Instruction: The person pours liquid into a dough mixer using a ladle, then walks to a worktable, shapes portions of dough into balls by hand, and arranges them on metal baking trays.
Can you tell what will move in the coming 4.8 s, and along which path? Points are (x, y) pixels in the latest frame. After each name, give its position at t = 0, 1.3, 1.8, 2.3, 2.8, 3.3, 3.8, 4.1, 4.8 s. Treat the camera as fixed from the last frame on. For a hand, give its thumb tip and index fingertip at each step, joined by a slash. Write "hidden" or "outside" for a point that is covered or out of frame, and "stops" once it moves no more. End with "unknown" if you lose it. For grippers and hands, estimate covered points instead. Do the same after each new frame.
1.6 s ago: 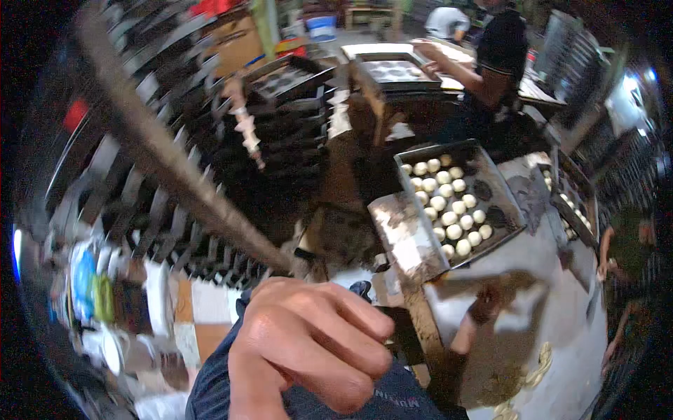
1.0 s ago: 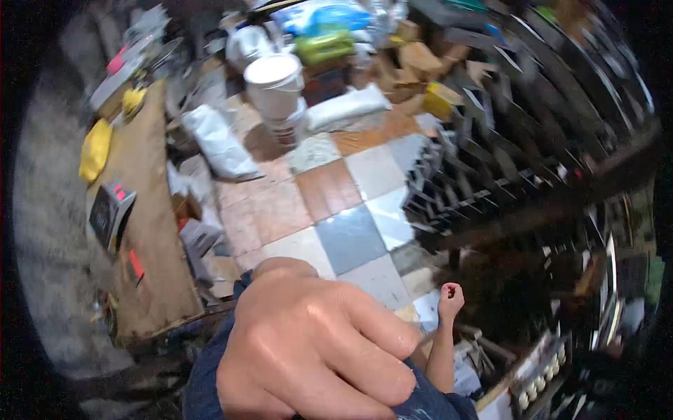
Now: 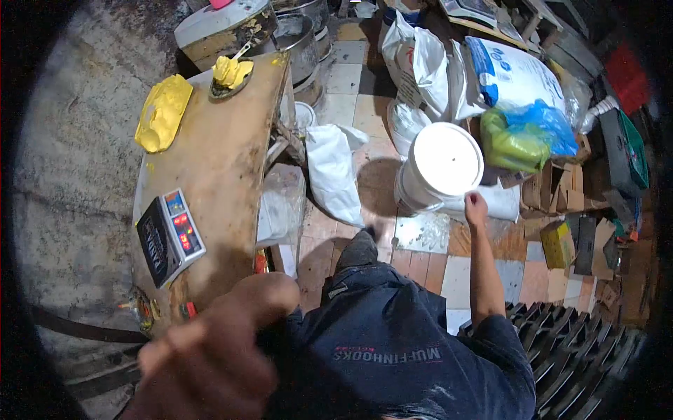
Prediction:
left hand: outside outside (288, 21)/(288, 24) (336, 48)/(340, 52) (352, 36)/(353, 39) (336, 31)/(334, 37) (350, 38)/(344, 40) (352, 40)/(346, 44) (345, 32)/(344, 36)
right hand: (466, 194)/(467, 195) outside outside outside outside outside outside outside outside

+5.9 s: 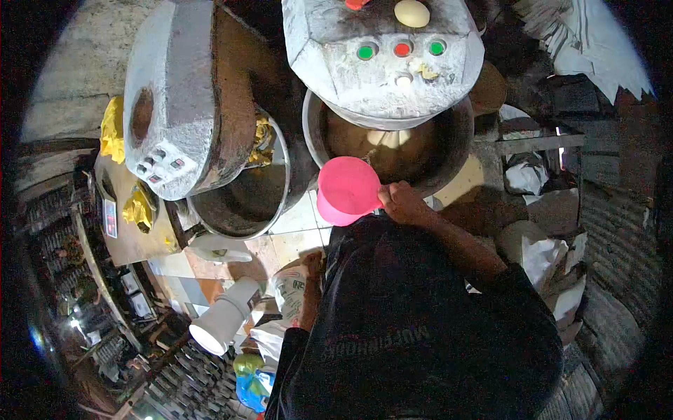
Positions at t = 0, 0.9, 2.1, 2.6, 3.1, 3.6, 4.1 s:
pink plastic ladle: (349, 191) (344, 196) (343, 201) (332, 208) (143, 301) (96, 214) (103, 186)
left hand: (323, 249)/(318, 245) (322, 253)/(320, 253) (319, 250)/(319, 252) (318, 252)/(315, 255) (296, 260)/(299, 258) (307, 294)/(312, 296) (267, 312)/(274, 313)
right hand: (380, 201)/(380, 192) (379, 203)/(378, 193) (380, 205)/(377, 198) (375, 206)/(370, 196) (274, 170)/(290, 161) (105, 123)/(129, 122) (104, 115)/(121, 114)

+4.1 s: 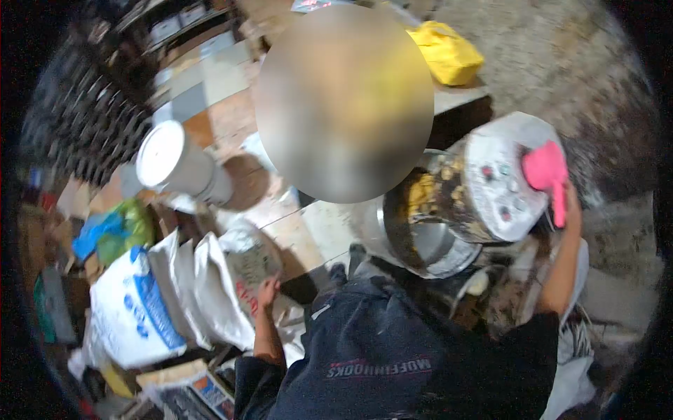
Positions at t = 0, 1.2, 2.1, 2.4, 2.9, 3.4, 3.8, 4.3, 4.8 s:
pink plastic ladle: (545, 168) outside hidden hidden hidden hidden hidden hidden hidden
left hand: (275, 272)/(275, 279) (133, 84)/(170, 54) (147, 39)/(162, 22) (161, 17)/(172, 11) (161, 95)/(163, 98) (154, 60)/(154, 64) (155, 39)/(156, 42) outside/(154, 0) outside
right hand: (565, 174)/(556, 182) (166, 82)/(170, 77) (170, 32)/(171, 31) (182, 12)/(183, 11) (222, 36)/(224, 35) (223, 36)/(223, 37) (177, 0)/(179, 0) outside outside

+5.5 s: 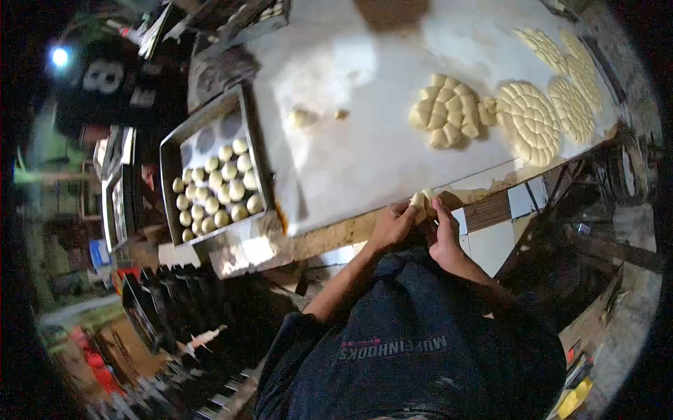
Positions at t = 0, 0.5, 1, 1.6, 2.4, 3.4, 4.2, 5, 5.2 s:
dough ball: (417, 202) (315, 227) hidden hidden hidden hidden hidden hidden hidden
dough ball: (430, 202) (417, 192) hidden hidden hidden hidden hidden hidden hidden
small dough scrap: (341, 113) (341, 113) (341, 113) (341, 113) (341, 113) (261, 175) hidden hidden hidden
left hand: (413, 203)/(414, 207) (307, 222)/(304, 218) (331, 157)/(321, 149) (346, 156)/(337, 144) (319, 144)/(316, 135) (242, 179)/(243, 170) (369, 160)/(367, 169) (350, 190)/(348, 182) (324, 173)/(323, 169)
right hand: (436, 195)/(429, 195) (404, 196)/(411, 181) (382, 162)/(387, 150) (366, 173)/(366, 160) (351, 137)/(350, 131) (252, 170)/(258, 170) (380, 143)/(386, 146) (392, 183)/(389, 174) (378, 153)/(377, 148)

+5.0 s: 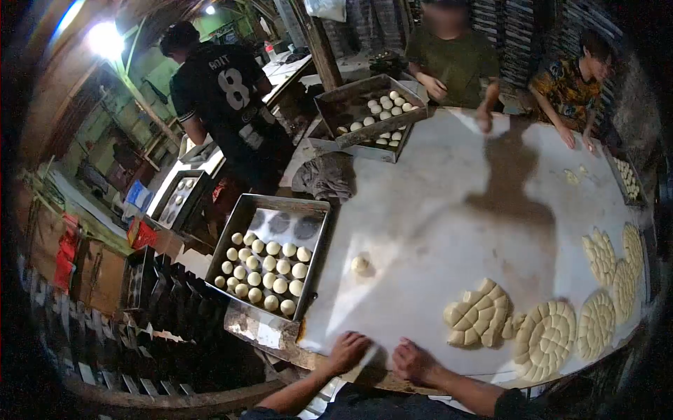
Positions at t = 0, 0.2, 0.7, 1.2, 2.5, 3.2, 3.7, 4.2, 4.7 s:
dough ball: hidden hidden hidden (307, 278) (314, 218) stops
dough ball: hidden hidden hidden (415, 343) (310, 232) stops
dough ball: hidden hidden hidden hidden hidden (388, 331) (335, 347) hidden hidden
dough ball: hidden hidden hidden hidden hidden (458, 362) (371, 344) hidden hidden
left hand: (365, 342)/(368, 336) (354, 321)/(355, 317) (342, 301)/(345, 292) (298, 277)/(303, 265) (464, 314)/(454, 303) (397, 333)/(395, 325) (338, 351)/(333, 343) (338, 324)/(341, 311) (348, 311)/(349, 305)
right hand: (398, 356)/(401, 349) (403, 330)/(404, 326) (400, 312)/(401, 310) (402, 328)/(403, 327) (457, 361)/(460, 359) (451, 366)/(453, 366) (363, 353)/(373, 350) (397, 350)/(402, 345) (386, 333)/(391, 326)

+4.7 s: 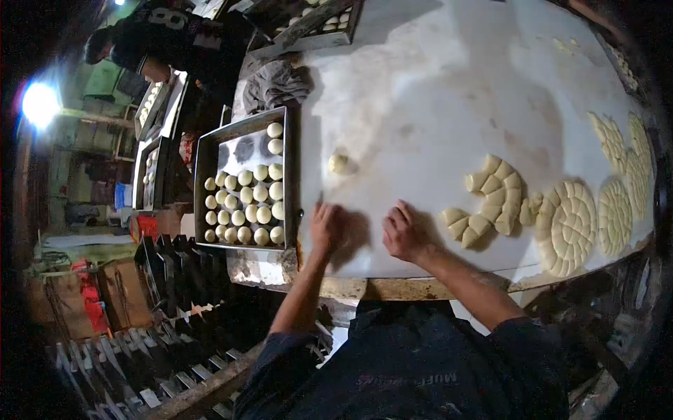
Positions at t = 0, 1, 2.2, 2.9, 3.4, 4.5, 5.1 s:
dough ball: hidden hidden hidden (465, 223) (363, 235) hidden hidden
left hand: (342, 219)/(341, 213) (343, 203)/(345, 193) (221, 171)/(206, 160) (460, 226)/(459, 210) (368, 242)/(365, 222) (348, 222)/(346, 207) (369, 221)/(364, 211)
right hand: (388, 237)/(391, 227) (373, 215)/(375, 211) (250, 165)/(247, 153) (471, 259)/(472, 254) (454, 259)/(471, 238) (399, 250)/(405, 237) (389, 250)/(390, 240)

